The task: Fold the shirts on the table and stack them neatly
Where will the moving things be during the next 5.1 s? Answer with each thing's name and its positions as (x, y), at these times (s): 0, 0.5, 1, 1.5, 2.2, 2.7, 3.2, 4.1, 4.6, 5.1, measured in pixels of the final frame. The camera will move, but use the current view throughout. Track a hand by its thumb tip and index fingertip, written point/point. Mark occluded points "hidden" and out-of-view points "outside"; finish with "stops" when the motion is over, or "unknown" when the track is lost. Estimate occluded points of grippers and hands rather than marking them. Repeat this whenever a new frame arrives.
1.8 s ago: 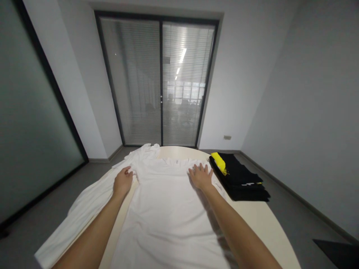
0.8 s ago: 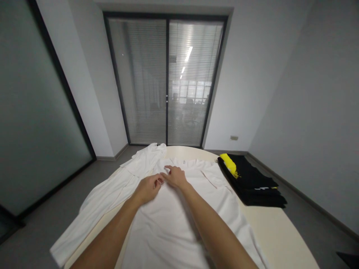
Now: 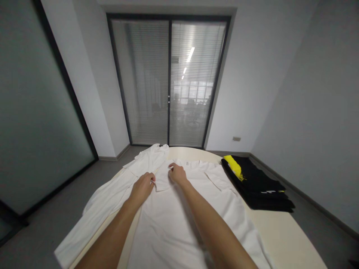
left hand: (151, 183)/(155, 182) (149, 179)/(152, 178) (159, 181)/(159, 181) (162, 188)/(162, 179) (168, 195)/(167, 183) (157, 185)/(156, 177) (157, 180)/(156, 181) (154, 176)/(155, 173) (157, 177)/(156, 176) unknown
right hand: (172, 171)/(170, 167) (164, 167)/(160, 158) (167, 170)/(169, 167) (172, 174)/(177, 168) (197, 177)/(204, 171) (187, 185)/(192, 175) (171, 189)/(173, 177) unknown

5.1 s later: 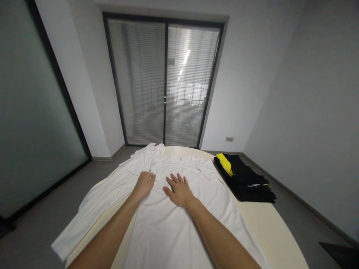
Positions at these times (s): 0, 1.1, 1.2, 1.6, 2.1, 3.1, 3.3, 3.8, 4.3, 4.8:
white T-shirt: (174, 205) (174, 203) (174, 202) (176, 203) (179, 203) (180, 199) (180, 197) (180, 197) (184, 203) (185, 203)
right hand: (164, 188)/(166, 178) (163, 171)/(163, 163) (164, 169)/(163, 161) (170, 167)/(170, 158) (175, 170)/(175, 160) (172, 170)/(178, 164) unknown

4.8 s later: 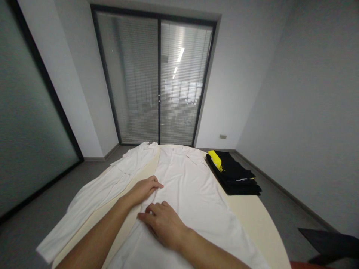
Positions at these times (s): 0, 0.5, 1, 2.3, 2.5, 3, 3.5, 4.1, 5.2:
white T-shirt: (176, 200) (178, 200) (179, 201) (183, 201) (183, 201) (182, 201) (180, 199) (180, 197) (182, 201)
left hand: (158, 188)/(163, 188) (161, 182)/(163, 183) (165, 189)/(171, 189) (170, 188)/(173, 188) (170, 192)/(174, 186) (168, 195)/(169, 180) (173, 205)/(174, 198) (169, 221)/(176, 222) (169, 256)/(179, 208)
right hand: (147, 223)/(138, 217) (152, 226)/(145, 223) (148, 246)/(145, 227) outside/(168, 264) outside outside/(174, 262) (177, 177)/(178, 179) (172, 166)/(173, 165) (188, 189)/(187, 176)

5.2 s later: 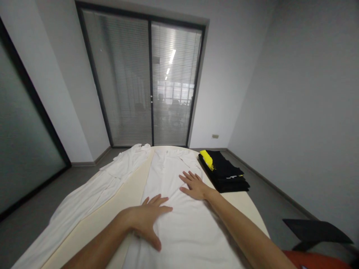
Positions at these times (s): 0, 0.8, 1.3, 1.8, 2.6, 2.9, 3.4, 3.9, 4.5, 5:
white T-shirt: (174, 202) (176, 202) (173, 201) (173, 201) (169, 200) (168, 201) (166, 200) (166, 200) (166, 200) (169, 201)
left hand: (160, 260)/(171, 209) (174, 243)/(180, 207) (176, 214)/(176, 195) (168, 199)/(165, 186) unknown
right hand: (180, 190)/(179, 176) (191, 188)/(192, 178) unknown

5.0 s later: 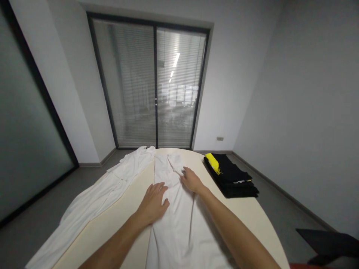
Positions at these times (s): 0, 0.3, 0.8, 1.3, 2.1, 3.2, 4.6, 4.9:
right hand: (183, 177)/(184, 169) (197, 191)/(202, 191) (204, 199)/(201, 193) (201, 256)/(180, 215) (192, 226)/(187, 219) (194, 192)/(190, 191) (183, 196)/(178, 192) (182, 199)/(177, 198)

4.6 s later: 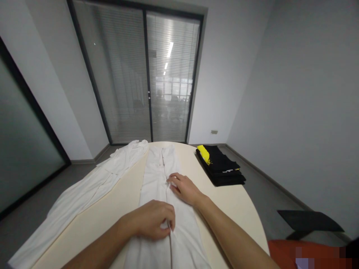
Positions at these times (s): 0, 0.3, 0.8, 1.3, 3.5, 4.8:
white T-shirt: (164, 195) (164, 195) (165, 195) (166, 194) (165, 180) (165, 182)
left hand: (167, 230)/(174, 233) (176, 263)/(183, 262) (172, 246)/(181, 251) outside/(190, 265) (179, 237)/(180, 228) (191, 238)/(186, 237)

